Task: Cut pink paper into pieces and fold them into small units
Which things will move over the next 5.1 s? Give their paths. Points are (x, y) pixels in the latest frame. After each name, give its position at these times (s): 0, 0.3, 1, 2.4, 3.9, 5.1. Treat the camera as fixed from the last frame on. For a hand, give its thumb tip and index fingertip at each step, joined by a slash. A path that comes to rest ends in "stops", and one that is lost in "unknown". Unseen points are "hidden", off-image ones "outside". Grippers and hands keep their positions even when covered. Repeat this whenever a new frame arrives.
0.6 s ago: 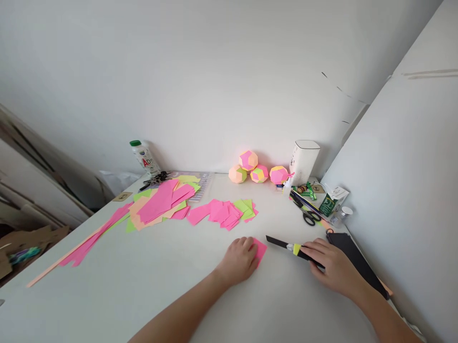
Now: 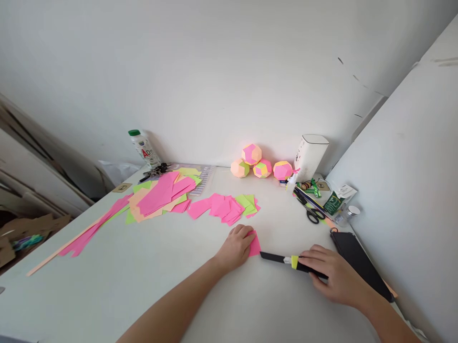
black and yellow utility knife: (298, 263) (298, 265) (297, 262) (296, 266) (294, 264) (287, 258)
left hand: (246, 242)/(258, 239) (247, 242)/(258, 239) (253, 256)/(253, 244) (256, 246)/(251, 251) (255, 249)/(259, 246) (255, 248)/(258, 243)
right hand: (315, 270)/(295, 263) (315, 272)/(294, 266) (314, 267)/(295, 260) (312, 273)/(292, 265) (310, 270)/(292, 262) (302, 265)/(286, 256)

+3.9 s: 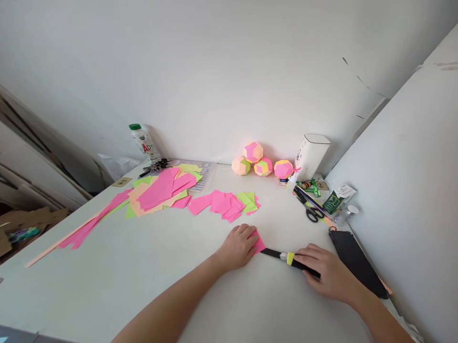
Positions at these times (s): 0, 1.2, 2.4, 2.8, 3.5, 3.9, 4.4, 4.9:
black and yellow utility knife: (293, 261) (287, 255) (291, 254) (290, 254) (289, 252) (287, 249) (307, 251) (316, 267)
left hand: (255, 246)/(259, 243) (255, 245)/(258, 240) (257, 251)/(260, 247) (257, 252)/(258, 248) (256, 251)/(255, 252) (257, 251)/(255, 252) (254, 244)/(258, 243) (262, 251)/(258, 229)
right hand: (309, 267)/(291, 259) (302, 262)/(285, 253) (304, 261)/(289, 252) (302, 260)/(287, 252) (300, 259)/(284, 250) (297, 256)/(283, 247) (310, 242)/(299, 233) (308, 233)/(303, 247)

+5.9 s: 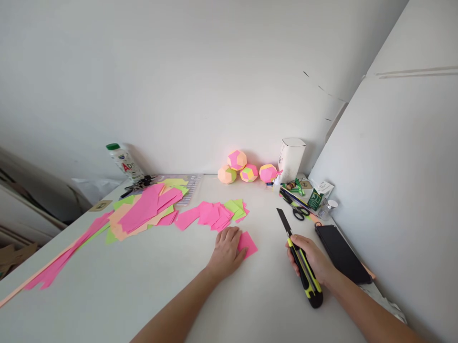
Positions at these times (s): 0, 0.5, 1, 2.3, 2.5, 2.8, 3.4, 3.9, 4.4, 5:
black and yellow utility knife: (302, 265) (304, 265) (304, 266) (301, 263) (301, 262) (299, 261) (298, 260) (295, 260) (295, 259) (300, 226)
right hand: (290, 235)/(288, 247) (291, 230)/(289, 249) (289, 234)/(290, 247) (286, 238)/(286, 242) (287, 238)/(285, 240) (288, 243)/(282, 233) (295, 257)/(283, 234) (291, 257)/(280, 231) (294, 258)/(283, 229) (295, 222)/(285, 206)

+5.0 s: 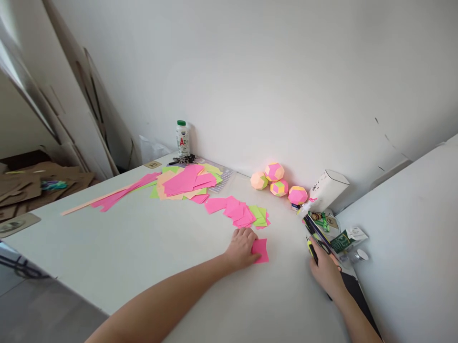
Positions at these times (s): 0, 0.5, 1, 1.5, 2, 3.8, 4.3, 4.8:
pile of pink and green paper squares: (238, 212) (238, 212) (240, 212) (249, 215) (252, 219) stops
left hand: (257, 254)/(256, 242) (257, 254)/(261, 237) (223, 205)/(216, 198) (237, 205)/(235, 197) (248, 189)/(252, 194) (233, 183)/(232, 196) stops
right hand: (312, 257)/(306, 236) (266, 249)/(261, 232) (262, 246)/(261, 246) (266, 203)/(264, 201) (265, 197)/(264, 194) unknown

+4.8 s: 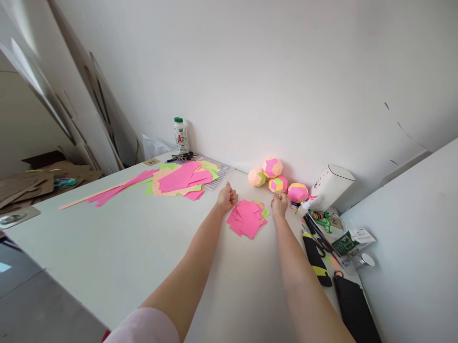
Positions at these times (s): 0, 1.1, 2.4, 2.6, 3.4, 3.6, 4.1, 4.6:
pile of pink and green paper squares: (247, 218) (267, 249) (276, 244) (274, 243) (277, 238) stops
small pink paper square: hidden hidden hidden hidden (286, 250) (291, 250) (246, 247) (239, 236)
left hand: (229, 179)/(227, 192) (263, 252)/(263, 231) (252, 222)/(247, 207) (248, 221)/(246, 207) unknown
right hand: (270, 190)/(272, 187) (276, 239)/(274, 228) (283, 251)/(285, 240) (282, 248)/(282, 239) (283, 248)/(288, 239) (289, 247)/(290, 240) (248, 251)/(242, 256) (248, 243)/(245, 245)

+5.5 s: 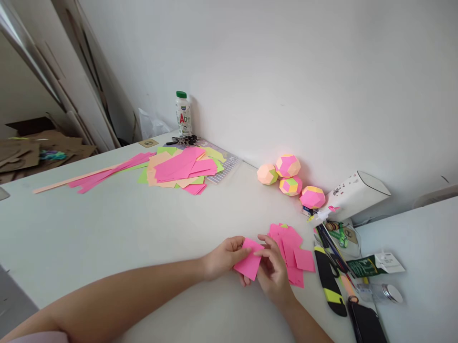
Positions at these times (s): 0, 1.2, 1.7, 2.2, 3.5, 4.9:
small pink paper square: (249, 259) (253, 251) (253, 250) (253, 250) (253, 253) (252, 254)
left hand: (256, 247)/(254, 255) (259, 253)/(256, 261) (257, 249)/(253, 255) (258, 251)/(251, 258) (259, 250)/(254, 266) (261, 257)/(257, 272)
right hand: (259, 261)/(255, 258) (259, 251)/(260, 248) (258, 252)/(258, 258) stops

